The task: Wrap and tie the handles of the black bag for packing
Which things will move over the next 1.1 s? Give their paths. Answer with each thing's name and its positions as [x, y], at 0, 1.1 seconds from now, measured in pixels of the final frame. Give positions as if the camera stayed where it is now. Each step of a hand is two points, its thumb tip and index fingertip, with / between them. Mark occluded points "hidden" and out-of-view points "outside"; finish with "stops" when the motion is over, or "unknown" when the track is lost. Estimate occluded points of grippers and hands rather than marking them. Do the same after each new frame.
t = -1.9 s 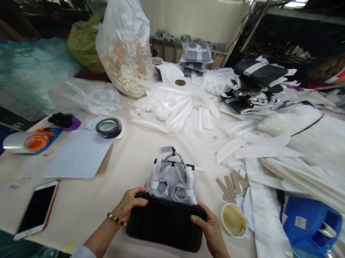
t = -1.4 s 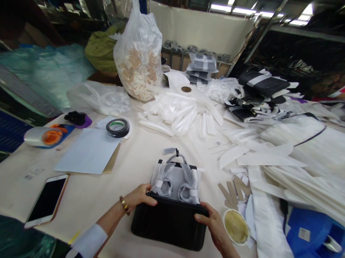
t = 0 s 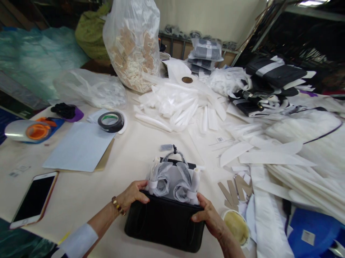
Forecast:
left hand: [149, 201]/[157, 189] [155, 193]/[148, 178]
right hand: [196, 220]/[187, 195] [178, 204]/[199, 189]

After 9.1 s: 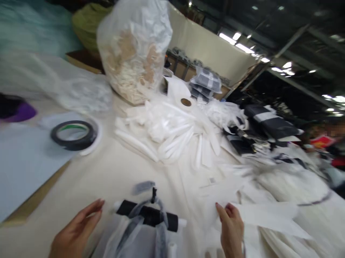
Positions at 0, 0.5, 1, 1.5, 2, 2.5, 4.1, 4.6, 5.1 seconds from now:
black bag with wrapped handles: [141, 240] [141, 240] [139, 248] [145, 242] [149, 230] [148, 234] [155, 243] [158, 239] [160, 235]
white foam strip: [221, 201] [67, 241] outside outside [91, 246] [106, 243] [126, 235] [129, 234] [131, 233]
right hand: [217, 202]/[222, 204] outside outside outside outside outside [118, 246]/[118, 240] unknown

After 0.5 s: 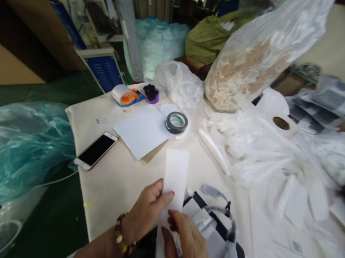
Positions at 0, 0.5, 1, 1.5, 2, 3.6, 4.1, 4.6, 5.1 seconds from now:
black bag with wrapped handles: [202, 235] [190, 237] [193, 237] [202, 230] [201, 233] [203, 247] [207, 246] [211, 244] outside
white foam strip: [172, 197] [136, 208] [148, 201] [164, 202] [172, 208] [182, 213] [185, 213] [188, 213] [171, 225]
left hand: [174, 192]/[174, 194] [145, 198]/[140, 203] [154, 199]/[147, 202] [169, 200]/[163, 203] [165, 223]/[162, 223] [178, 222]/[187, 204] unknown
right hand: [172, 225]/[170, 212] [150, 240]/[148, 235] [168, 224]/[167, 236] [166, 225]/[162, 241] [164, 224]/[162, 242] [186, 224]/[186, 219] unknown

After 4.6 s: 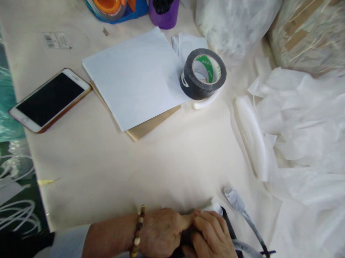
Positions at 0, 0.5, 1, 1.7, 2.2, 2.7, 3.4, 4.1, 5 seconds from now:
black bag with wrapped handles: [208, 248] outside outside outside outside outside outside outside outside
white foam strip: [189, 222] [162, 243] [161, 242] [168, 240] [168, 243] [176, 242] [195, 250] stops
left hand: [182, 236]/[199, 234] [140, 252]/[142, 252] outside/[143, 254] outside outside outside outside/[150, 239] outside/[201, 239] outside
right hand: [189, 240]/[191, 243] [184, 237]/[187, 236] [182, 236]/[184, 241] [180, 235]/[185, 241] [176, 235]/[185, 239] [171, 233]/[181, 231] outside outside outside

